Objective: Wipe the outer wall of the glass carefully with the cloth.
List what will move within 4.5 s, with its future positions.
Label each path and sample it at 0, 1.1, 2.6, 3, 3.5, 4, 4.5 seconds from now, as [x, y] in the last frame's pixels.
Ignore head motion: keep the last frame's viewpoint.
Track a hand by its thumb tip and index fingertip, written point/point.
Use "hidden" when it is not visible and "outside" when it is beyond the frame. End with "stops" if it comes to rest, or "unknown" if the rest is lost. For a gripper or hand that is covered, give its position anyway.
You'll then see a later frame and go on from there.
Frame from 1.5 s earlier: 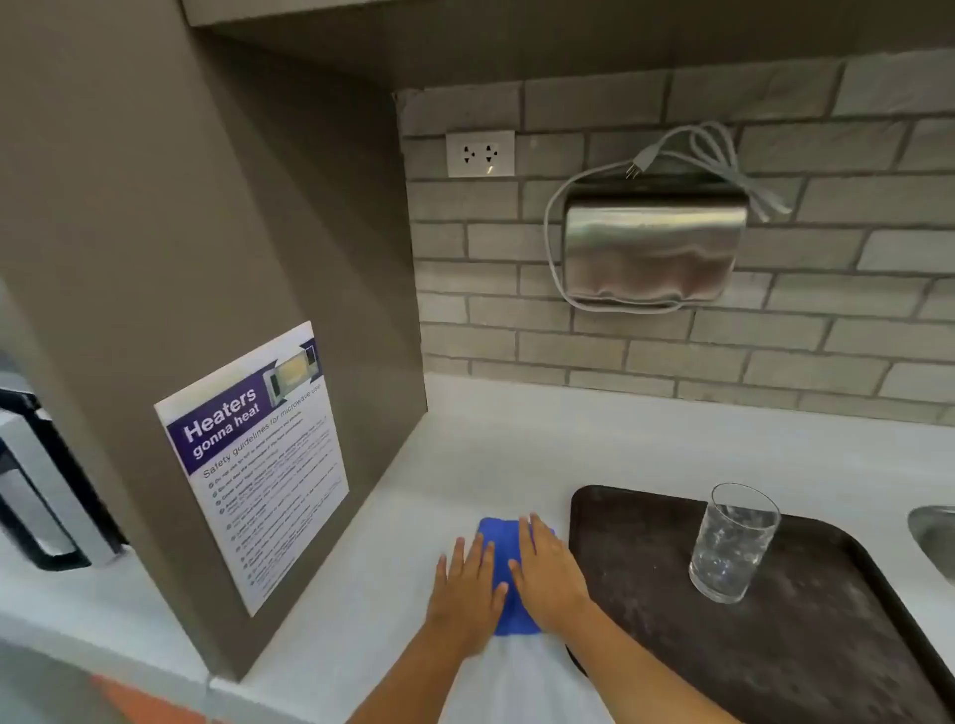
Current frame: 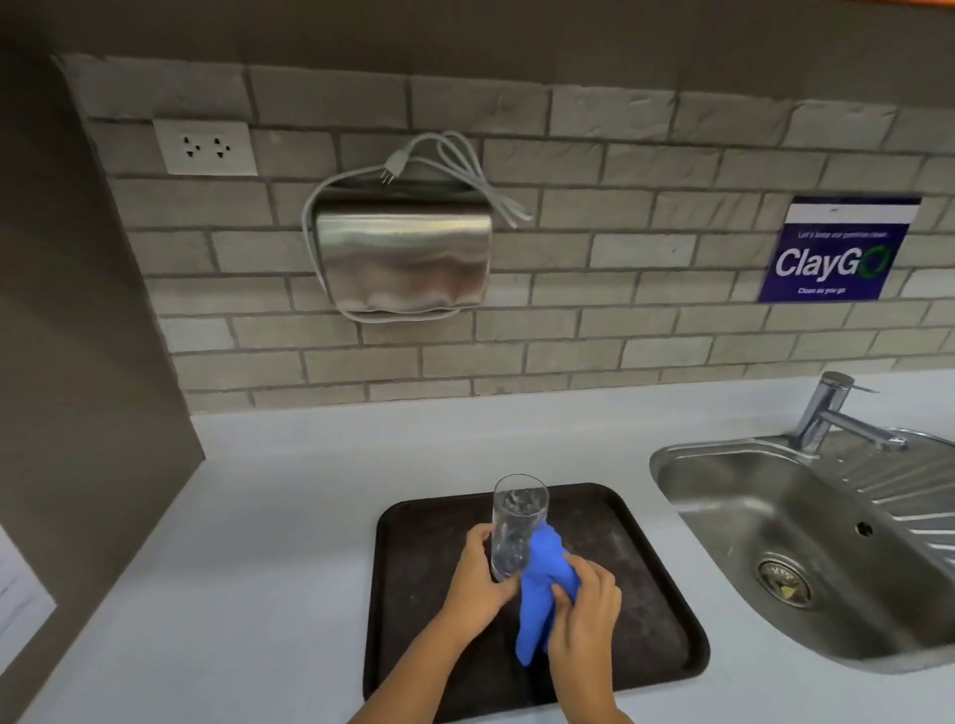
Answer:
blue cloth: [542, 582] [526, 535] [535, 547] [522, 570] [529, 566] [547, 585] [525, 541]
clear drinking glass: [516, 528] [488, 543] [502, 539] [489, 544] [496, 551] [507, 508] [494, 547]
left hand: [527, 576]/[502, 531] [474, 508]/[493, 506] [510, 499]/[513, 491] [489, 498]/[501, 502] [496, 493]/[518, 499] [497, 482]/[501, 476] [491, 496]/[508, 492]
right hand: [561, 603]/[565, 568] [511, 488]/[510, 461] [533, 494]/[522, 461] [508, 532]/[511, 485] [518, 514]/[513, 472] [547, 509]/[528, 501] [519, 483]/[510, 455]

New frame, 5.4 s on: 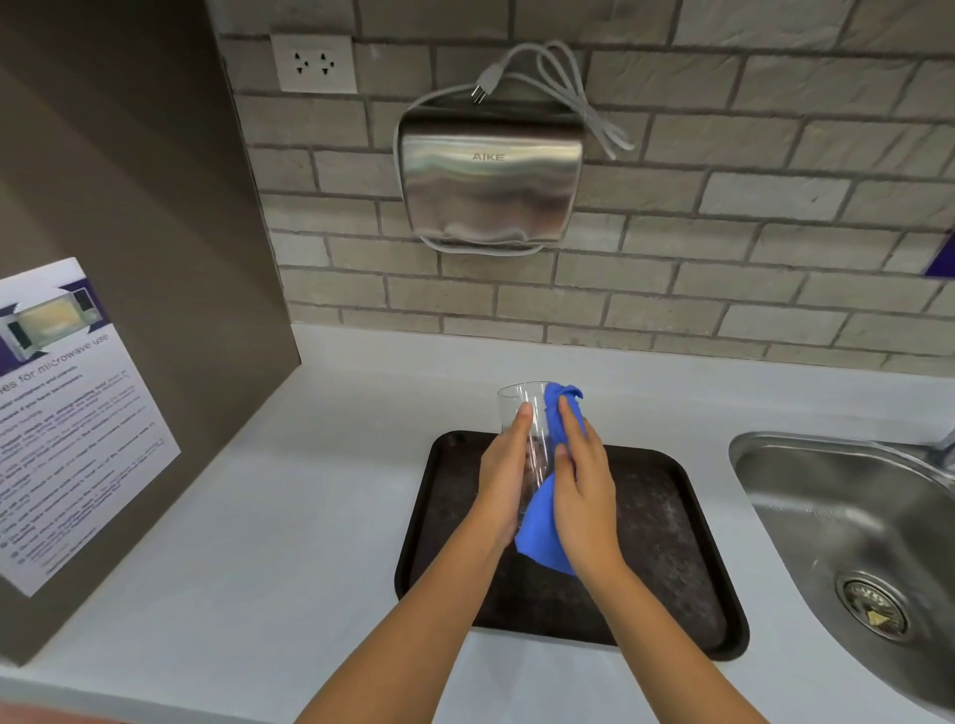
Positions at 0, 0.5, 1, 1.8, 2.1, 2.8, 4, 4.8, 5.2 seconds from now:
blue cloth: [551, 482] [545, 482] [568, 492] [571, 478] [570, 482] [565, 505] [590, 515] [582, 484] [579, 493]
clear drinking glass: [528, 455] [532, 454] [540, 452] [542, 462] [540, 460] [549, 438] [573, 426] [552, 470] [550, 468]
left hand: [533, 412]/[551, 428] [523, 413]/[549, 431] [518, 406]/[557, 422] [543, 416]/[561, 424] [532, 413]/[563, 424] [539, 390]/[529, 389] [573, 375]/[577, 386] [570, 416]/[573, 429] [554, 407]/[574, 431]
right hand: [562, 447]/[563, 399] [538, 455]/[546, 417] [573, 426]/[566, 408] [582, 418]/[582, 389] [580, 422]/[581, 391] [581, 427]/[579, 407] [602, 435]/[582, 448] [594, 422]/[598, 391] [589, 424]/[579, 404]

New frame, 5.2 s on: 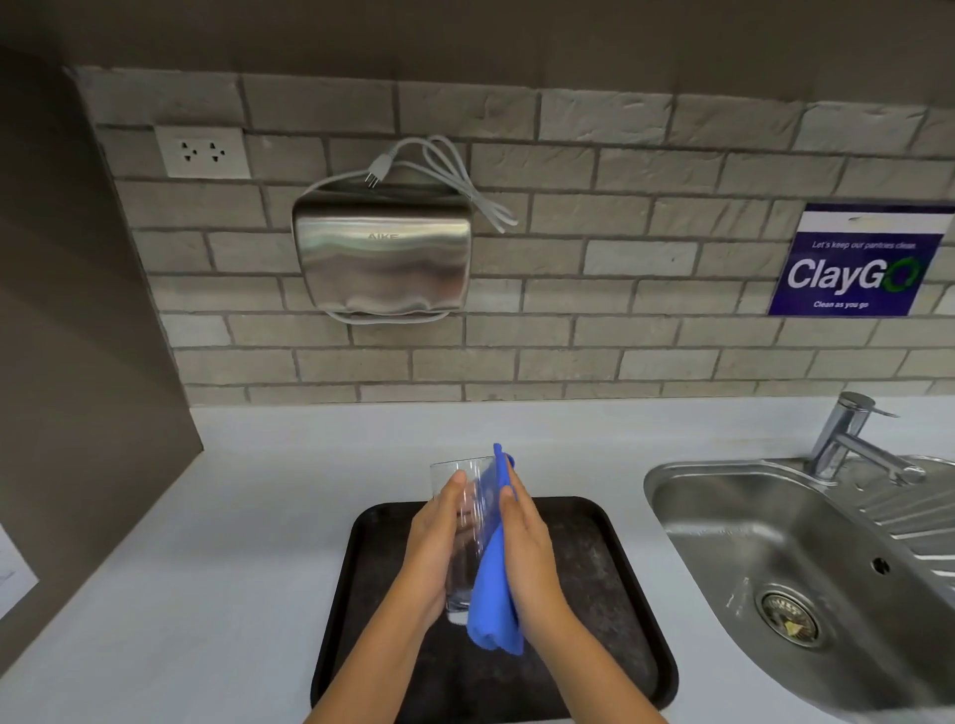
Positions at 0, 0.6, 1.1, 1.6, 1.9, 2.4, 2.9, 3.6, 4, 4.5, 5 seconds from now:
blue cloth: [495, 560] [489, 592] [497, 565] [481, 575] [486, 575] [466, 587] [476, 618] [449, 571] [463, 591] [459, 602] [493, 609]
clear drinking glass: [467, 537] [473, 508] [463, 544] [457, 548] [459, 542] [445, 539] [442, 533] [427, 550] [425, 526] [429, 534] [465, 526]
left hand: [465, 474]/[489, 494] [481, 483]/[441, 455] [477, 494]/[485, 499] [473, 502]/[471, 500] [470, 492]/[473, 494] [444, 488]/[461, 503] [423, 480]/[459, 500] [427, 497]/[454, 498] [402, 483]/[436, 501] [451, 503]/[425, 506] [469, 507]/[454, 494]
right hand: [498, 487]/[489, 467] [498, 505]/[469, 496] [493, 489]/[485, 473] [484, 503]/[488, 469] [488, 508]/[491, 475] [469, 522]/[474, 485] [472, 534]/[451, 554] [441, 513]/[442, 471] [454, 512]/[435, 540] [463, 526]/[446, 523] [494, 534]/[474, 548]

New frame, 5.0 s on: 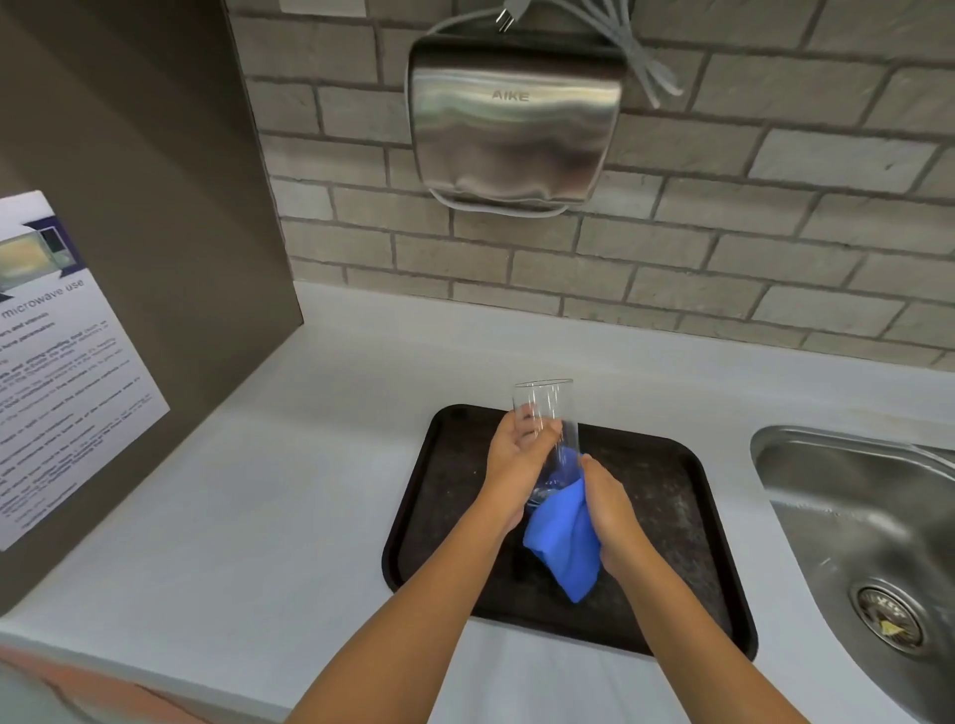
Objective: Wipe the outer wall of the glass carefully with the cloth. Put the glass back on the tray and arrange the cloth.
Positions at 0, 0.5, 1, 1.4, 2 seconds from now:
blue cloth: [564, 530] [577, 572] [530, 580] [399, 511] [344, 500]
clear drinking glass: [548, 443] [556, 460] [565, 466] stops
left hand: [556, 426]/[540, 409] [571, 466]/[543, 421] [558, 476]/[526, 429] [404, 465]/[413, 467] [336, 464]/[342, 467]
right hand: [578, 458]/[554, 467] [587, 500]/[575, 506] [556, 509]/[548, 482] [401, 481]/[418, 421] [366, 474]/[363, 464]

